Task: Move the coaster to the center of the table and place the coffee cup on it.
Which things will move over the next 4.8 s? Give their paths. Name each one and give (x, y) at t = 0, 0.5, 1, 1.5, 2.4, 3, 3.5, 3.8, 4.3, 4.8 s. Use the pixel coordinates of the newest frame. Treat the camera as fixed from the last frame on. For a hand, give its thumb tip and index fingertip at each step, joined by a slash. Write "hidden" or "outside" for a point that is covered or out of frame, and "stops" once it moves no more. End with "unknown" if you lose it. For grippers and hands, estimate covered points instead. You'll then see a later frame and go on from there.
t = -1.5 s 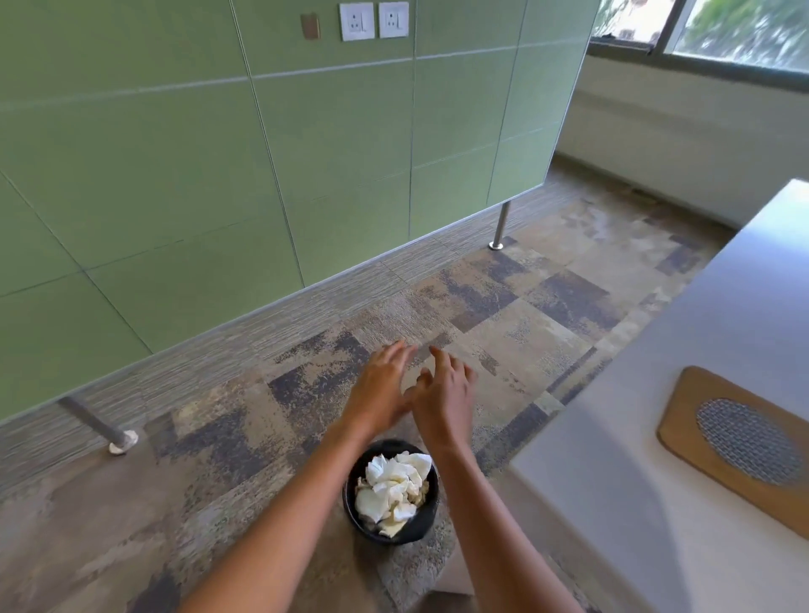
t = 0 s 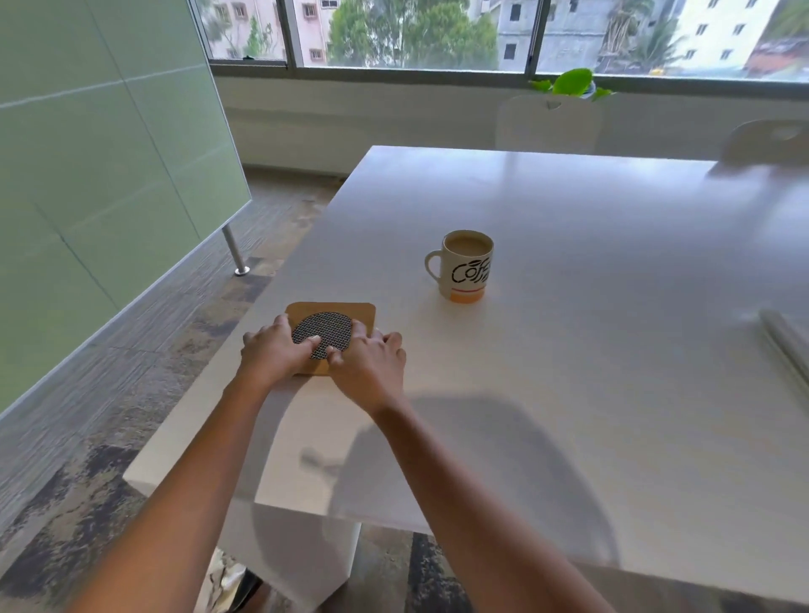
wooden coaster with mesh center: (326, 336) (341, 335) (452, 347) (509, 367) (512, 378) stops
white and orange coffee mug: (465, 267) (465, 267) (465, 267) (465, 267) (465, 267) (465, 267) (468, 264) (467, 264) (468, 262) (487, 241)
left hand: (315, 334)/(283, 318) (327, 324)/(305, 310) (414, 325)/(408, 314) (464, 338)/(464, 333) (464, 345)/(457, 343) (454, 287)/(418, 249) (457, 282)/(446, 250) (458, 281)/(456, 254) (459, 277)/(459, 248) (470, 257)/(482, 223)
right hand: (332, 347)/(355, 331) (356, 331)/(370, 322) (508, 335)/(504, 323) (576, 370)/(569, 362) (579, 372)/(575, 364) (513, 289)/(518, 267) (479, 283)/(489, 246) (474, 280)/(473, 244) (474, 276)/(472, 237) (491, 257)/(502, 216)

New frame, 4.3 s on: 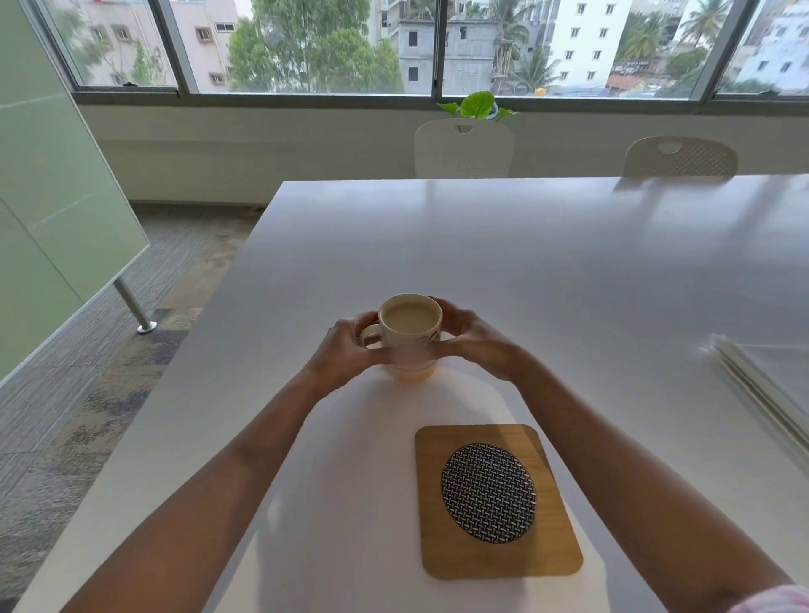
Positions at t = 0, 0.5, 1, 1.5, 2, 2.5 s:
white and orange coffee mug: (411, 337) (431, 318) (468, 386) (497, 453) (498, 466) (496, 463)
left hand: (402, 357)/(397, 318) (413, 341)/(422, 297) (445, 414)/(457, 356) (470, 482)/(485, 413) (474, 498)/(491, 428) (473, 499)/(486, 427)
right hand: (421, 358)/(411, 307) (440, 341)/(445, 282) (474, 419)/(470, 344) (504, 511)/(494, 406) (509, 530)/(497, 415) (503, 508)/(497, 412)

